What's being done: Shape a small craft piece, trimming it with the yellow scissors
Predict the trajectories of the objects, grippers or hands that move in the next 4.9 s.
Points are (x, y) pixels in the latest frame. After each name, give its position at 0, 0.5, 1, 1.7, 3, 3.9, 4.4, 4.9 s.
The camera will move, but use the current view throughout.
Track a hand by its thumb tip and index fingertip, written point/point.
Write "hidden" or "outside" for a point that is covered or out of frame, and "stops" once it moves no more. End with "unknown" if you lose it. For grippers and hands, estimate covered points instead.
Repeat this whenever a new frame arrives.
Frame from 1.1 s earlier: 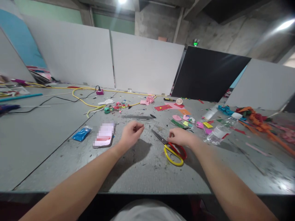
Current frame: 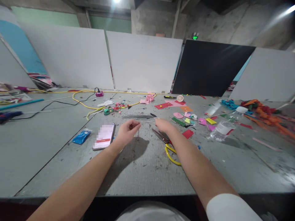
right hand: (157, 126)/(156, 125) (154, 118)/(152, 118) (139, 131)/(139, 130) (140, 133)/(140, 133) (139, 133)/(139, 134) stops

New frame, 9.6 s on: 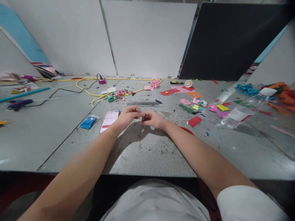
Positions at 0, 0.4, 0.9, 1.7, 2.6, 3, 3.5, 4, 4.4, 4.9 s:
small thin craft stick: (141, 119) (140, 115) (140, 113) (140, 113) (143, 113) (143, 113) (142, 114) (142, 114) (142, 114) (144, 116)
left hand: (143, 115)/(140, 116) (139, 109)/(133, 111) (139, 107)/(133, 109) (141, 109)/(135, 110) (145, 116)/(142, 117) (144, 118)/(142, 120) (145, 119)/(142, 120) (144, 121)/(142, 121) (143, 122)/(141, 122) (145, 125)/(142, 125)
right hand: (141, 124)/(144, 121) (142, 119)/(144, 119) (142, 117)/(145, 118) (140, 116)/(142, 116) (144, 120)/(143, 120) (144, 124)/(145, 124) (145, 127)/(144, 126) (144, 127)/(144, 125) (142, 116)/(144, 117) (143, 112)/(144, 113)

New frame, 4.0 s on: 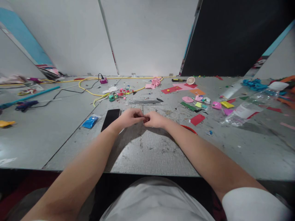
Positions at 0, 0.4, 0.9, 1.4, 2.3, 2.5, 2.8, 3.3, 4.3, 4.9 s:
left hand: (145, 120)/(142, 120) (144, 120)/(142, 120) (146, 124)/(143, 124) (145, 123)/(143, 124) (146, 127)/(145, 124) (146, 125)/(147, 122) (146, 121)/(147, 122) (146, 125)/(147, 124) stops
right hand: (145, 125)/(145, 124) (143, 115)/(144, 116) (143, 111)/(144, 111) (144, 119)/(146, 119) (146, 113)/(148, 114) stops

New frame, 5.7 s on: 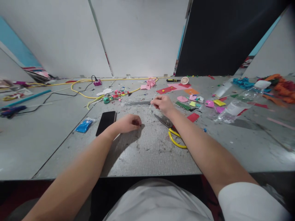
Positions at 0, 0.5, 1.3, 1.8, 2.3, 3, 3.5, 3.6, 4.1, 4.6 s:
small thin craft stick: (150, 105) (143, 116) (141, 113) stops
left hand: (139, 128)/(140, 127) (141, 123)/(141, 122) (141, 126)/(143, 125) (143, 123)/(142, 125) (141, 123)/(142, 123) stops
right hand: (150, 103)/(153, 104) (142, 112)/(144, 112) (140, 116)/(142, 115) (141, 117)/(142, 116) (141, 118)/(142, 118) (142, 117)/(143, 118) (141, 117)/(142, 117) stops

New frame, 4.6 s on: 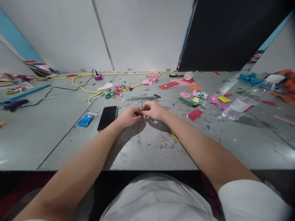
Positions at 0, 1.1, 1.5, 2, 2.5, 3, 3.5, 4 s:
left hand: (141, 117)/(143, 117) (141, 119)/(141, 119) (142, 118)/(141, 119) (144, 121)/(143, 121) (144, 120)/(142, 121) (142, 118)/(142, 118) (135, 114)/(137, 115) (135, 115)/(137, 115)
right hand: (141, 113)/(143, 112) (142, 116)/(144, 117) (142, 117)/(144, 116) (145, 110)/(146, 110) (144, 118)/(145, 118) (147, 106)/(148, 106) (149, 107)/(150, 105) (150, 113)/(152, 114)

